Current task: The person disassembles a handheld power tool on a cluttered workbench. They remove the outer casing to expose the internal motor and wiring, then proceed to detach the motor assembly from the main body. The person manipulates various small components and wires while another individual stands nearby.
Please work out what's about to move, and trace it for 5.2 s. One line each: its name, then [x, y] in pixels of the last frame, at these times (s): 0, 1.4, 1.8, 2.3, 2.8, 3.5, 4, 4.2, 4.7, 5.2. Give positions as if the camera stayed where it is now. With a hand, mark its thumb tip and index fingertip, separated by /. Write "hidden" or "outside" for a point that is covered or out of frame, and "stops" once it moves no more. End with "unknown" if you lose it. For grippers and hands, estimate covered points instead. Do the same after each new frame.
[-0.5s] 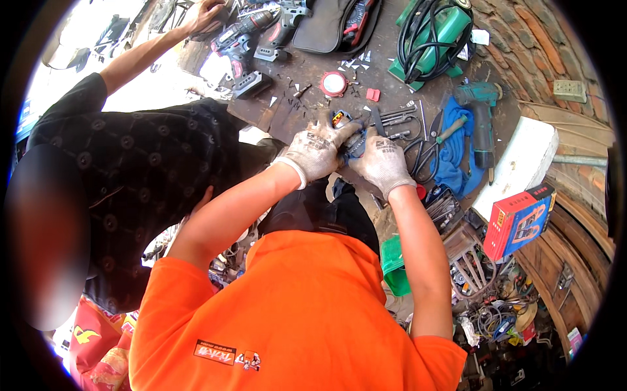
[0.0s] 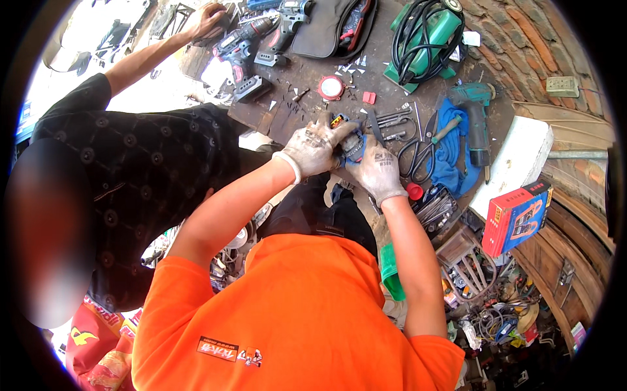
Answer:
tool motor assembly: [340, 129] [337, 134] [337, 136] [338, 136] [339, 135] [337, 131] [336, 130] [338, 131] [337, 131] [321, 121]
blue tool casing half: [339, 156] [327, 154] [325, 154] [325, 155] [325, 155] [327, 152] [327, 151] [326, 152] [329, 151] [328, 141]
left hand: [331, 163]/[352, 121] [323, 144]/[351, 119] [322, 141]/[354, 124] [323, 142]/[354, 123] [328, 148]/[353, 126] [325, 142]/[346, 116] [323, 140]/[340, 114] [323, 140]/[341, 115] [322, 139]/[340, 113] [308, 132]/[320, 101]
right hand: [340, 162]/[366, 136] [351, 161]/[369, 132] [351, 161]/[367, 133] [353, 160]/[367, 131] [352, 161]/[368, 130] [353, 159]/[369, 130] [353, 157]/[368, 130] [354, 157]/[368, 129] [354, 157]/[372, 131] [352, 162]/[371, 134]

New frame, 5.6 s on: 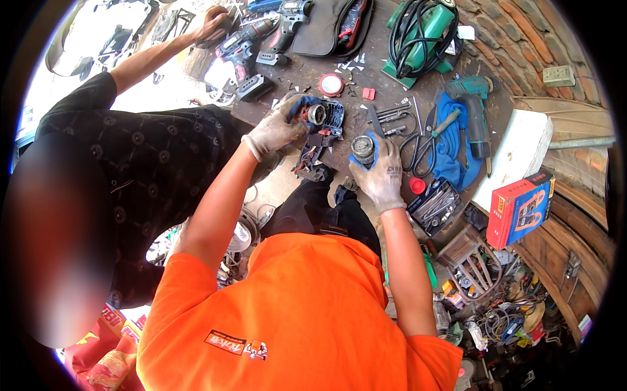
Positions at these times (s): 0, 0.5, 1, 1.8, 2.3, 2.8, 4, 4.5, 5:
tool motor assembly: [315, 114] [313, 114] [304, 112] [302, 113] [300, 113] [300, 113] [300, 112] stops
left hand: [305, 130]/[311, 101] [305, 129]/[310, 100] [298, 127]/[303, 98] [297, 126]/[305, 101] [296, 125]/[303, 102] [296, 123]/[303, 100] [295, 125]/[302, 100] [294, 125]/[298, 98] [294, 125]/[293, 97]

